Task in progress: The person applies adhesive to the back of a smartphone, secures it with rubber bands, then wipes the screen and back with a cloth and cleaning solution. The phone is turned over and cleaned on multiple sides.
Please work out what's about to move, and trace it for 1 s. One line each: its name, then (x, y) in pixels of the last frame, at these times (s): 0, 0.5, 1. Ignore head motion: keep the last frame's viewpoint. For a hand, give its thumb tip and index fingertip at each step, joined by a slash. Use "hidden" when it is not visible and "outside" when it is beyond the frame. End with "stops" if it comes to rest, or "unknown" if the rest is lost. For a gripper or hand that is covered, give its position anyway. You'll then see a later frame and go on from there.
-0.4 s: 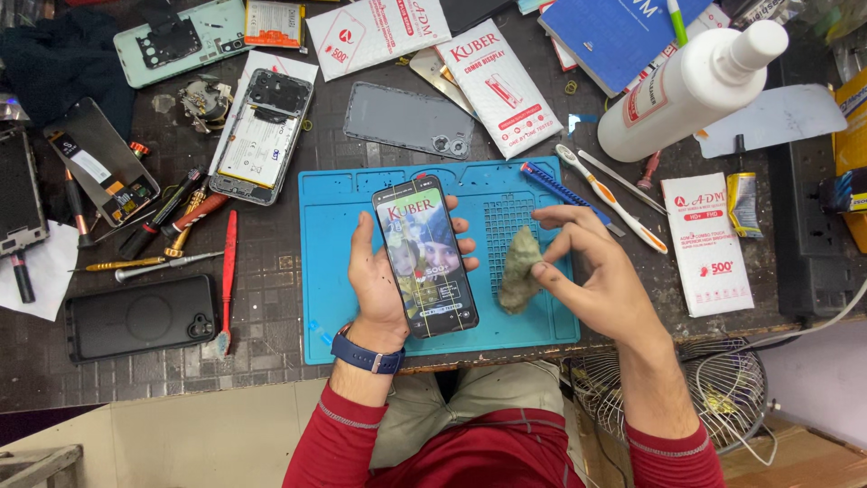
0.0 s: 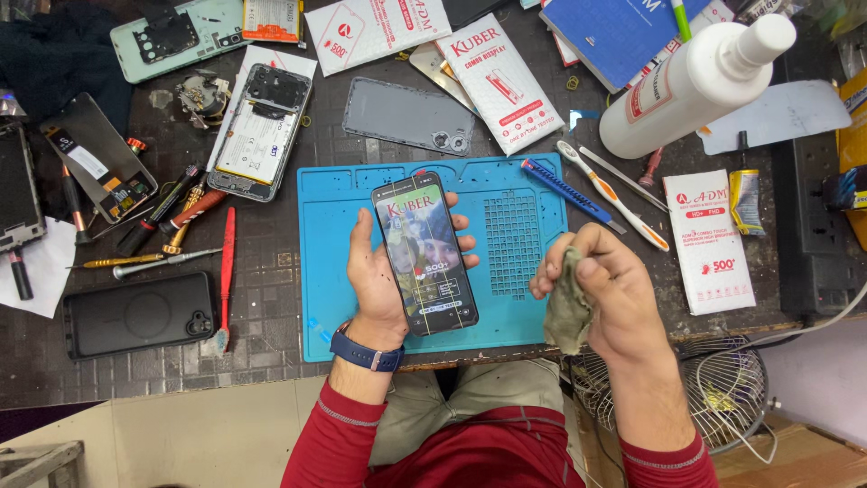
crumpled grey-green cloth: (568, 305) (512, 284) (478, 264)
left hand: (357, 208)/(447, 195) (368, 205)/(447, 194) (379, 210)/(461, 208)
right hand: (584, 263)/(579, 270) (512, 293)/(511, 278) (479, 272)/(481, 259)

